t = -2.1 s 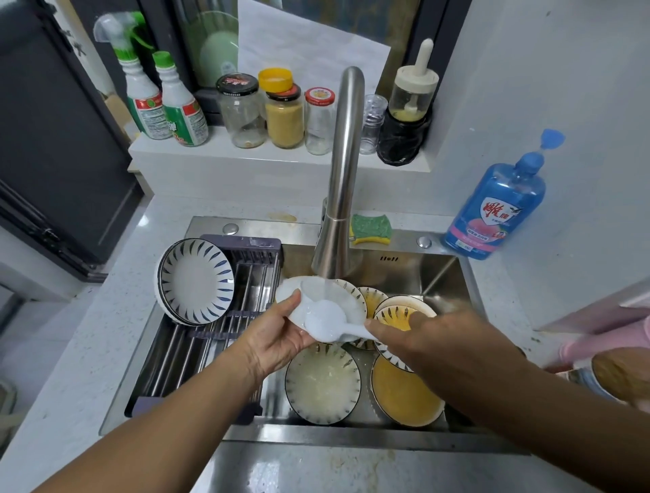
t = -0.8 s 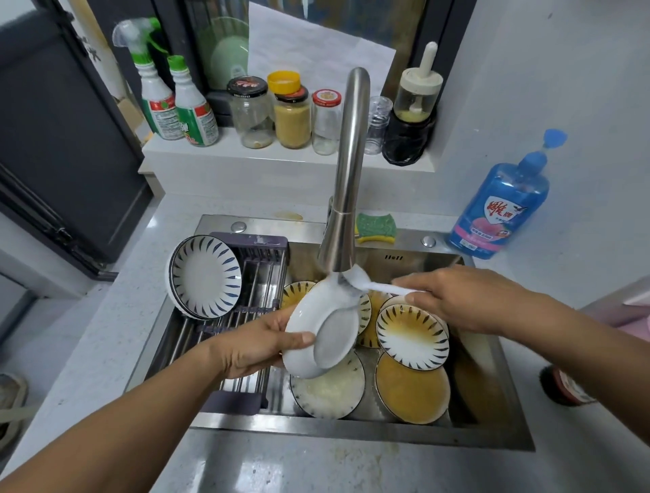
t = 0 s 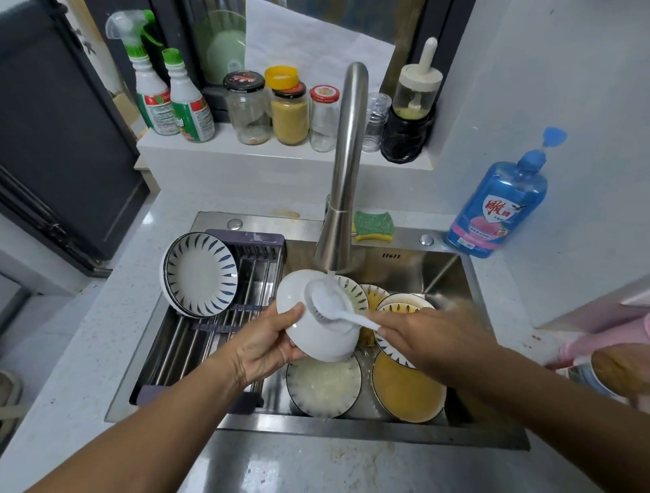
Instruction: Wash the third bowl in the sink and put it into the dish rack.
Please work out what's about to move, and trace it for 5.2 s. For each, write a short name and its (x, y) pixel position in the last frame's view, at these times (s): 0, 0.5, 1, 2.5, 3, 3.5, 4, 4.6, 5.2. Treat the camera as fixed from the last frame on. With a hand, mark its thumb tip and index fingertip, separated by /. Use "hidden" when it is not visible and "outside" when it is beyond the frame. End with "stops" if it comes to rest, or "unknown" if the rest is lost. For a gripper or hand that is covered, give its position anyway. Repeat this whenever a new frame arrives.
white dish brush: (340, 312) (373, 275) (380, 282) (331, 306) (349, 296) (386, 298) (349, 306) (393, 281) (392, 288)
white bowl with blue striped rim: (318, 316) (321, 314) (319, 308) (336, 313) (331, 320) (327, 317) (338, 284) (330, 305) (326, 312)
left hand: (310, 312)/(313, 299) (314, 324)/(325, 300) (313, 320)/(318, 296) (319, 340)/(324, 309) (307, 345)/(319, 306) (303, 331)/(308, 319) (320, 313)/(343, 316) (309, 322)/(324, 329) (294, 315)/(314, 298)
right hand: (381, 325)/(367, 307) (398, 283)/(384, 272) (402, 290)/(394, 302) (369, 317)/(356, 306) (381, 302)/(373, 295) (418, 311)/(405, 290) (405, 329)/(386, 298) (425, 298)/(416, 291) (423, 302)/(417, 294)

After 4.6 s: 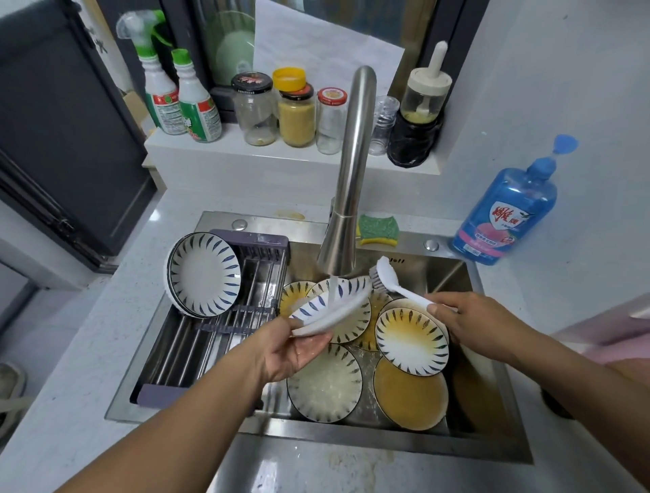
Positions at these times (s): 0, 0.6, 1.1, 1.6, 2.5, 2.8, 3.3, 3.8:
white dish brush: (396, 286) (395, 292) (395, 290) (397, 290) (392, 295) (386, 294) (400, 298) (413, 314)
white bowl with blue striped rim: (331, 308) (327, 315) (319, 303) (329, 296) (303, 304) (316, 299) (306, 296) (344, 307)
left hand: (309, 324)/(325, 332) (295, 317)/(315, 300) (289, 303)/(295, 293) (316, 317)/(323, 314) (293, 320)/(313, 337) (307, 317)/(328, 321) (283, 302)/(285, 289) (318, 314)/(324, 318)
right hand: (428, 304)/(419, 296) (426, 308)/(420, 299) (427, 307)/(420, 297) (427, 306)/(421, 296) (423, 311)/(417, 302) (416, 310)/(409, 300) (428, 312)/(424, 301) (427, 319)/(425, 311)

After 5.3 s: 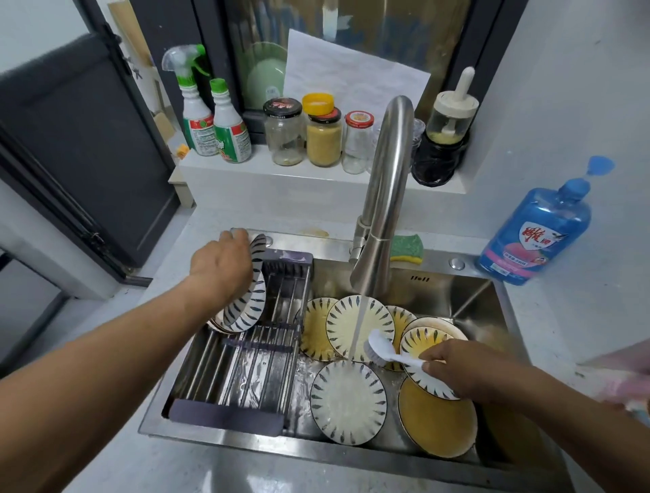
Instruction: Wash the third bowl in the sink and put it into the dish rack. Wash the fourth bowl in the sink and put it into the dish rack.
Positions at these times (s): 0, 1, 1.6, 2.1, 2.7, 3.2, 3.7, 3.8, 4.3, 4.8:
white dish brush: (392, 354) (375, 346) (360, 333) (339, 324) (317, 323) (350, 323) (399, 334) (404, 337) (393, 333) (364, 338)
white bowl with blue striped rim: (249, 266) (244, 289) (249, 291) (239, 298) (237, 289) stops
white bowl with blue striped rim: (360, 327) (360, 327) (360, 327) (360, 327) (360, 327) (360, 327) (359, 328) (360, 327) (354, 335) (369, 350)
left hand: (231, 253)/(236, 239) (212, 274)/(221, 252) (220, 278)/(227, 249) (228, 271)/(236, 247) (291, 316)/(304, 297) (328, 366)/(321, 361) (339, 347)/(341, 345) (338, 346)/(342, 344) (337, 339)/(341, 332) (342, 371)/(353, 353)
right hand: (422, 358)/(415, 359) (402, 351)/(397, 347) (392, 342)/(382, 338) (366, 334)/(360, 321) (351, 331)/(343, 317) (385, 328)/(377, 319) (426, 339)/(411, 323) (430, 344)/(415, 326) (420, 342)/(412, 336) (402, 349)/(389, 341)

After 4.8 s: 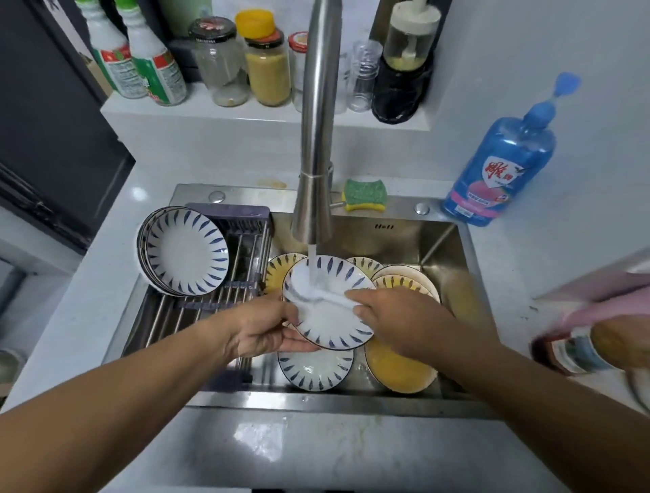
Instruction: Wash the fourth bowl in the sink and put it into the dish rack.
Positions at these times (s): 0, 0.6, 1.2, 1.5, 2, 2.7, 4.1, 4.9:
white dish brush: (320, 292) (321, 303) (312, 306) (347, 334) (312, 310) (316, 289) (379, 264) (328, 285)
white bowl with blue striped rim: (330, 304) (331, 314) (323, 316) (316, 303) (331, 301) (327, 306) (331, 309) (325, 305)
left hand: (301, 327)/(313, 308) (304, 343)/(312, 322) (295, 344)/(305, 321) (285, 335)/(297, 305) (296, 342)/(313, 309) (297, 287)/(309, 303) (306, 330)/(309, 327) (314, 306)/(319, 271)
right hand: (359, 301)/(347, 294) (361, 311)/(346, 296) (355, 314)/(339, 299) (390, 343)/(368, 320) (354, 320)/(339, 303) (358, 298)/(344, 277) (381, 288)/(379, 304) (369, 296)/(354, 272)

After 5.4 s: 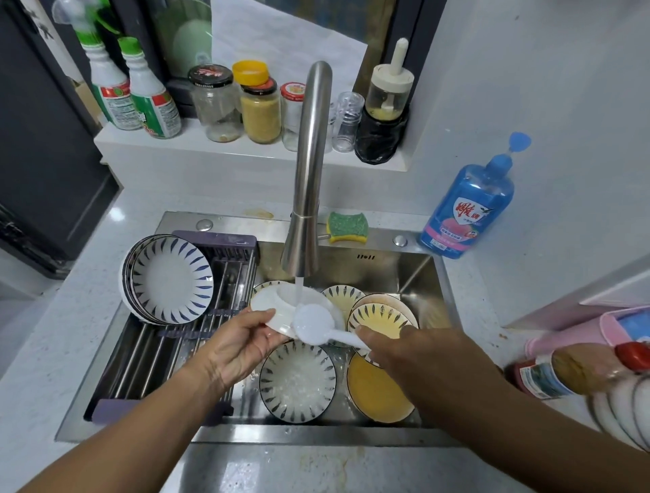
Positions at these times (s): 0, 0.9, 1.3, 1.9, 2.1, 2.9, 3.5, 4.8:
white dish brush: (329, 330) (342, 282) (346, 300) (333, 326) (362, 313) (299, 313) (371, 308) (352, 277)
white bowl with blue striped rim: (295, 310) (303, 329) (302, 307) (290, 306) (292, 309) (302, 326) (283, 290) (304, 318)
left hand: (277, 317)/(284, 299) (279, 351)/(287, 314) (278, 315)/(278, 289) (270, 316)/(270, 293) (264, 319)/(269, 291) (283, 328)/(286, 301) (250, 302)/(258, 286) (270, 340)/(281, 323)
right hand: (388, 380)/(365, 342) (372, 286)/(359, 279) (381, 308)/(369, 293) (372, 337)/(357, 321) (395, 326)/(383, 314) (330, 317)/(320, 295) (400, 324)/(392, 311) (362, 304)/(363, 307)

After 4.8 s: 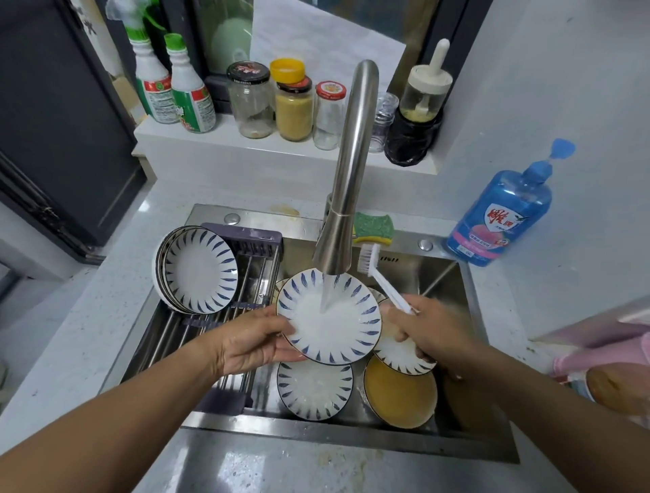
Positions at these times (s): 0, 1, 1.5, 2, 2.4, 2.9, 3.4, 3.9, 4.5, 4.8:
white dish brush: (381, 278) (398, 283) (410, 277) (386, 299) (397, 295) (395, 294) (390, 293) (398, 293) (393, 293) (394, 287)
white bowl with blue striped rim: (329, 316) (315, 306) (331, 309) (301, 312) (331, 314) (336, 305) (310, 305) (308, 313) (303, 298) (321, 303)
left hand: (296, 335)/(306, 319) (293, 323)/(292, 308) (302, 304)/(314, 317) (278, 297)/(286, 295) (293, 319)/(321, 295) (301, 296)/(334, 273) (285, 293)/(296, 290) (277, 318)/(291, 306) (282, 307)/(283, 297) (299, 316)/(318, 310)
right hand: (390, 305)/(390, 309) (427, 308)/(422, 277) (443, 291)/(435, 272) (412, 309)/(405, 294) (421, 309)/(416, 293) (421, 305)/(416, 293) (418, 306)/(411, 291) (424, 309)/(419, 297) (421, 304)/(417, 297) (422, 300)/(418, 291)

